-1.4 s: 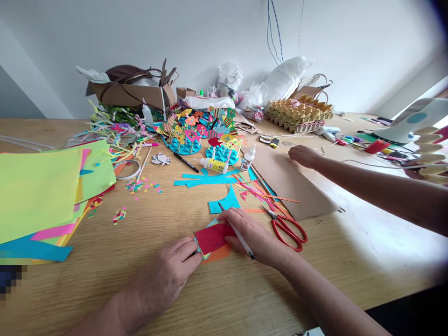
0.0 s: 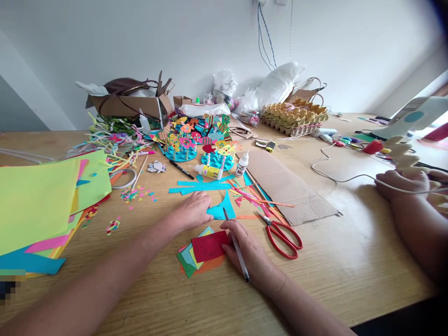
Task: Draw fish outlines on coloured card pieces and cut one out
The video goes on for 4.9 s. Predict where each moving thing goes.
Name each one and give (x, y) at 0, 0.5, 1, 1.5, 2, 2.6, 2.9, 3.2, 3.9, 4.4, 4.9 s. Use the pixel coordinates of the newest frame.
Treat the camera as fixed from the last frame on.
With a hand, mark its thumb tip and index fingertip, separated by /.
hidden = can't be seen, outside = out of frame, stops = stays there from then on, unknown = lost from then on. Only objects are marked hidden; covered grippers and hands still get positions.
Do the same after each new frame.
clear ballpoint pen with black ends: (237, 246) (236, 246) (246, 240) (240, 241) (257, 273) (235, 273) (233, 273) (232, 272) (239, 277) (241, 278) (233, 272)
blue card piece with pointed corner: (222, 210) (207, 192) (207, 245) stops
left hand: (216, 212)/(215, 203) (198, 201)/(198, 191) (195, 254)/(191, 242) (182, 249)/(195, 252) (189, 272)/(198, 265) (190, 269)/(206, 260) (192, 270)/(204, 262) (193, 270)/(205, 261) (192, 269)/(204, 261) (189, 268)/(201, 263) (190, 272)/(202, 263)
right hand: (230, 245)/(220, 232) (228, 245)/(220, 232) (225, 234)/(227, 226) (228, 239)/(227, 230) (226, 243)/(223, 250) (217, 258)/(210, 260) (214, 257)/(209, 261) (215, 258)/(208, 260) (220, 264)/(215, 270) (221, 264)/(216, 271) (214, 257)/(208, 261)

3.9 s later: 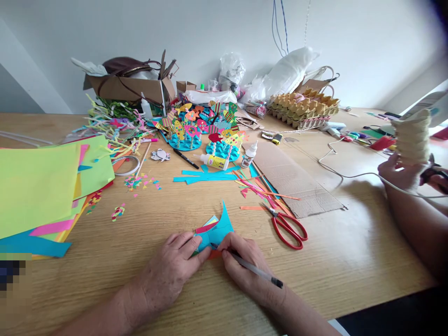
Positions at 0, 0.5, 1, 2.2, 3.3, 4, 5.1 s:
right hand: (228, 252)/(222, 258) (228, 253)/(223, 259) (221, 246)/(215, 249) (221, 246)/(215, 248) (229, 255)/(224, 259) (221, 252)/(216, 256) (223, 251)/(216, 256)

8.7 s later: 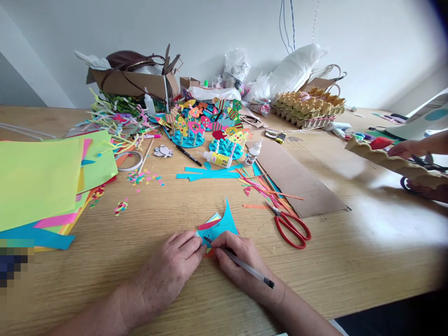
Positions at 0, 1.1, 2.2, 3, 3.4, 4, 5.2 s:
clear ballpoint pen with black ends: (239, 262) (241, 263) (257, 258) (244, 208) (255, 190) (253, 205) (250, 191)
red card piece: (209, 225) (209, 225) (209, 225) (209, 225) (209, 225) (209, 225) (229, 198)
blue card piece with pointed corner: (221, 230) (221, 230) (221, 230) (220, 233) (227, 206) (226, 196) (217, 196)
left hand: (201, 257)/(208, 248) (201, 258)/(208, 248) (201, 258)/(208, 249) (196, 253)/(207, 252) (194, 253)/(210, 248) (192, 252)/(208, 251) (188, 251)/(208, 250)
right hand: (220, 249)/(213, 252) (221, 249)/(215, 253) (233, 240)/(227, 244) (231, 207)/(231, 204) (239, 188)/(242, 186) (236, 203)/(240, 200) (241, 195)/(237, 186)

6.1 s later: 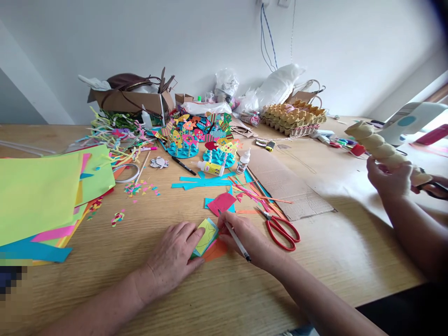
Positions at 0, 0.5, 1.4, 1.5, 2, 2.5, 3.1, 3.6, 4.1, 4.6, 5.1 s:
clear ballpoint pen with black ends: (235, 237) (232, 236) (233, 234) (233, 235) (239, 234) (241, 235) (244, 236) (255, 235) (246, 236) (239, 236) (244, 236)
small yellow card piece: (205, 236) (205, 235) (202, 238) (202, 238) (204, 225) (201, 235) (200, 241) stops
left hand: (197, 255)/(204, 234) (199, 240)/(209, 224) (197, 232)/(205, 226) (198, 233)/(205, 228) (201, 219)/(204, 213) (196, 231)/(199, 225) (203, 224)/(210, 230) (196, 233)/(200, 242) (183, 253)/(193, 249) (189, 248)/(202, 237) (196, 234)/(214, 232)
right hand: (222, 237)/(222, 231) (221, 237)/(218, 228) (221, 234)/(221, 227) (221, 234)/(220, 228) (222, 230)/(222, 228) (219, 229)/(222, 229) (223, 225)/(225, 229) (232, 220)/(227, 219) (224, 225)/(219, 227) (223, 227)/(218, 225) (226, 223)/(223, 225)

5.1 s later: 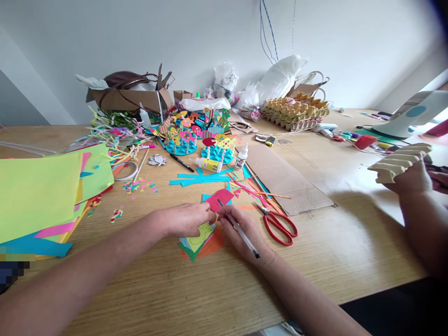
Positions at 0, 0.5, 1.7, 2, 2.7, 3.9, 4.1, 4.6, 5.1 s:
clear ballpoint pen with black ends: (239, 231) (239, 229) (218, 234) (239, 232) (235, 245) (236, 246) stops
left hand: (193, 230)/(211, 228) (197, 222)/(198, 223) (187, 242)/(199, 247) (192, 246)/(201, 246) (189, 250)/(204, 244) stops
right hand: (222, 218)/(219, 221) (223, 218)/(219, 219) (210, 221)/(203, 221) (216, 220)/(217, 225) (218, 237)/(215, 239) (219, 240)/(216, 243) (221, 243)/(219, 244) (224, 243)/(222, 245) (222, 239)/(220, 242)

